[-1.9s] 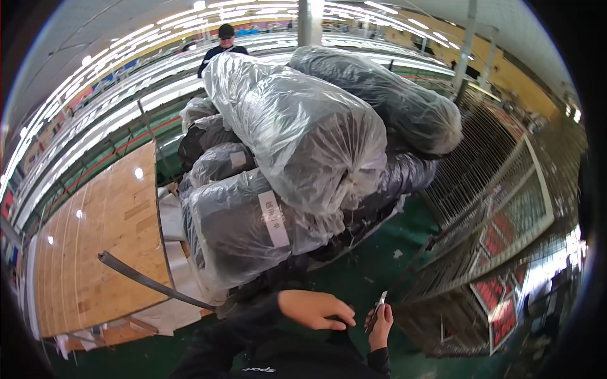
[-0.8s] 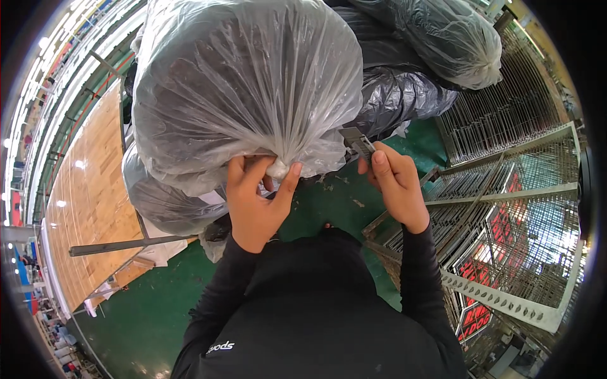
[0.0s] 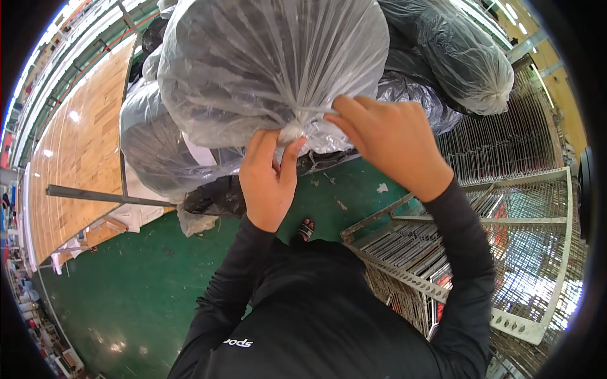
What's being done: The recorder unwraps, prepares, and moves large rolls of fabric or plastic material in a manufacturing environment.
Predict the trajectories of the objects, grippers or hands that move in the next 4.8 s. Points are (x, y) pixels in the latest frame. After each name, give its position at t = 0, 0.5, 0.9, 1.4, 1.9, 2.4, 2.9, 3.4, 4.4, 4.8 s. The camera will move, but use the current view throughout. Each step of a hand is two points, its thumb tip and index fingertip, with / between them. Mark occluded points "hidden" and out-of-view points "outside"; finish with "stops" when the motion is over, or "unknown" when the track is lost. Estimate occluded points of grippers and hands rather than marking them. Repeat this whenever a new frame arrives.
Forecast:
metal utility knife: (328, 112) (325, 122) (392, 124) (419, 119) (437, 166) (465, 83) (408, 144) (403, 7) hidden hidden
clear plastic wrapping bag: (273, 76) (268, 82) (268, 88) (275, 84) (276, 86) (295, 44) (370, 15) outside (241, 35) outside
black plastic wrapping: hidden hidden (332, 129) (332, 129) (332, 129) (332, 129) (332, 129) (332, 129) outside outside
left hand: (300, 143)/(287, 139) (296, 154)/(283, 150) (296, 176)/(287, 173) (288, 195)/(281, 191) (265, 212)/(263, 203) (307, 112)/(299, 62) (311, 25)/(335, 5) (218, 2)/outside outside outside
right hand: (336, 122)/(356, 117) (341, 131)/(359, 118) (407, 134)/(425, 124) (432, 128)/(444, 117) (449, 166)/(459, 165) (462, 114)/(475, 105) (434, 157)/(453, 147) unknown

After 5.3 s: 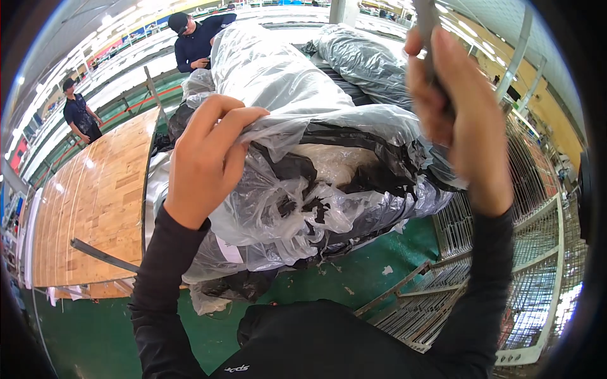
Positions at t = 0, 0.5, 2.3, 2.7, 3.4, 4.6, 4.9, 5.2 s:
metal utility knife: (430, 43) (341, 131) hidden (279, 63) (320, 29) (340, 50) (345, 55) (340, 58)
clear plastic wrapping bag: (280, 104) (239, 105) (217, 75) (205, 80) (256, 103) (267, 50) (263, 59) (258, 53)
black plastic wrapping: (351, 142) (303, 137) (290, 146) (315, 141) (328, 168) (430, 138) (430, 131) (427, 116)
left hand: (230, 138)/(257, 113) (220, 136)/(223, 117) (179, 155)/(178, 165) (194, 133)/(202, 124) (302, 172)/(308, 146) (285, 96)/(257, 62) (324, 69)/(300, 65) (314, 59)/(309, 59)
right hand: (446, 34)/(405, 49) (320, 153)/(318, 143) outside (299, 120)/(314, 78) (327, 43)/(328, 39) (519, 94)/(514, 82) (337, 67)/(341, 48) (334, 62)/(339, 65)

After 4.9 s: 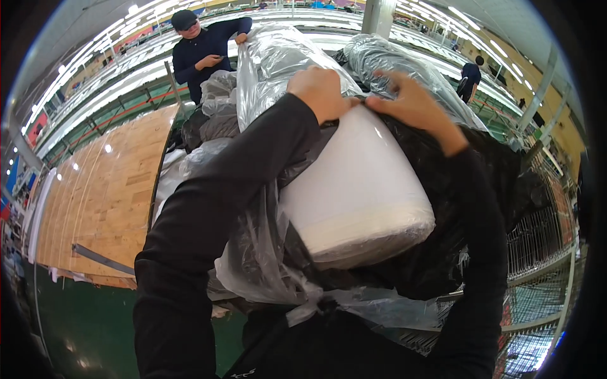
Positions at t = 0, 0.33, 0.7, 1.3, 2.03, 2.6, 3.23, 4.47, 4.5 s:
metal utility knife: (381, 85) (374, 84) (384, 95) (369, 73) (365, 56) (360, 74) (344, 55) (348, 75) (348, 74)
clear plastic wrapping bag: (280, 81) (276, 68) (277, 61) (318, 48) (284, 63) (327, 39) (288, 139) stops
black plastic wrapping: (465, 189) (463, 168) (464, 166) (445, 131) (430, 127) (433, 136) (429, 118) (294, 118) (294, 119)
left hand: (354, 101)/(325, 91) (344, 84)/(337, 84) (342, 75)/(335, 77) (358, 81)/(343, 84) (222, 89)/(212, 101) (334, 75)/(319, 71) (342, 72)/(322, 78) (321, 62)/(320, 58) (321, 61)/(320, 58)
right hand: (370, 101)/(378, 73) (366, 88)/(372, 92) (370, 101)/(370, 102) (358, 67)/(364, 79) (353, 56)/(359, 68) (352, 78)/(354, 74) (344, 61)/(346, 62) (351, 78)/(363, 79) (351, 77)/(362, 78)

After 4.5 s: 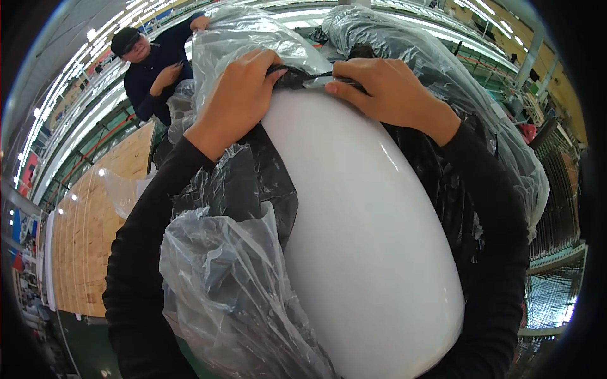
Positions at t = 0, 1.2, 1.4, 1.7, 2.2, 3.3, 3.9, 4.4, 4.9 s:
metal utility knife: (328, 81) (330, 65) (318, 64) (316, 56) (343, 12) outside (257, 40) (239, 51) (229, 64)
black plastic wrapping: (256, 175) (260, 174) (253, 173) (254, 176) (250, 174) (216, 156) (227, 151) (200, 142) (217, 162)
left hand: (279, 70)/(277, 64) (256, 64)/(249, 62) (255, 66)/(248, 64) (255, 65)/(250, 61) (220, 61)/(218, 65) (166, 85)/(172, 91) (159, 82)/(166, 86) (143, 88)/(147, 85) (213, 80)/(200, 81)
right hand: (333, 87)/(352, 82) (336, 75)/(346, 51) (321, 77)/(330, 56) (316, 68)/(327, 49) (340, 21)/(358, 6) outside (266, 27)/(280, 8) (246, 52)/(258, 30) (239, 62)/(242, 42)

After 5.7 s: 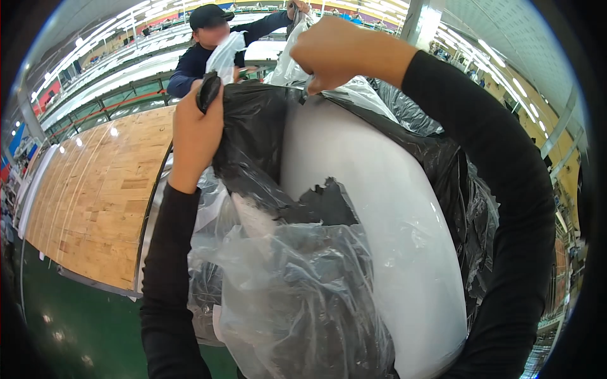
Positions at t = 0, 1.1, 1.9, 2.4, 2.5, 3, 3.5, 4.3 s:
metal utility knife: (307, 88) (281, 103) (277, 79) (260, 95) (256, 99) (258, 85) (284, 78) (416, 65)
black plastic wrapping: (256, 147) (268, 155) (235, 133) (226, 146) (209, 154) (220, 149) (213, 157) (246, 173)
left hand: (222, 86)/(217, 91) (207, 115)/(211, 130) (174, 79)/(181, 107) (150, 124)/(162, 135) (134, 137)/(146, 142) (144, 132)/(160, 140) (129, 159)/(144, 163) (178, 208)/(162, 211)
right hand: (316, 86)/(322, 67) (295, 99)/(312, 83) (280, 61)/(274, 50) (296, 77)/(300, 66) (273, 88)/(278, 80) (254, 66)/(254, 60) (286, 38)/(297, 34) (417, 86)/(429, 86)

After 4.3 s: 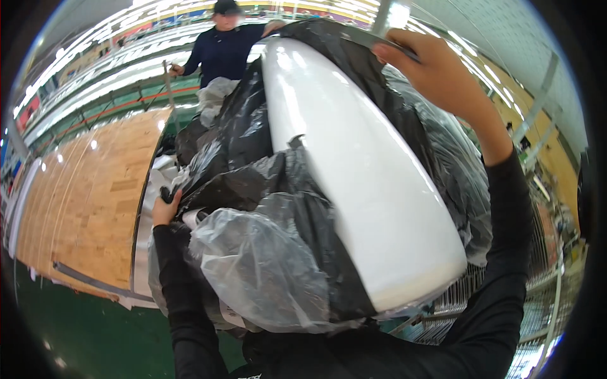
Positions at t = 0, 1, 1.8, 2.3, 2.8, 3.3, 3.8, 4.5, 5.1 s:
metal utility knife: (379, 43) (318, 373) (80, 315) (56, 278) (61, 272) (39, 280) (22, 270) hidden hidden
black plastic wrapping: (242, 156) (271, 208) (271, 208) (271, 208) hidden hidden hidden hidden hidden
left hand: (180, 191)/(162, 197) (296, 348)/(299, 333) (79, 322)/(85, 322) (54, 284)/(58, 289) (56, 274)/(60, 276) (38, 287)/(42, 290) (22, 275)/(24, 276) unknown
right hand: (380, 53)/(390, 56) (328, 376)/(310, 365) (80, 316)/(82, 319) (55, 282)/(57, 285) (62, 273)/(63, 275) (38, 280)/(40, 284) (21, 270)/(22, 273) unknown

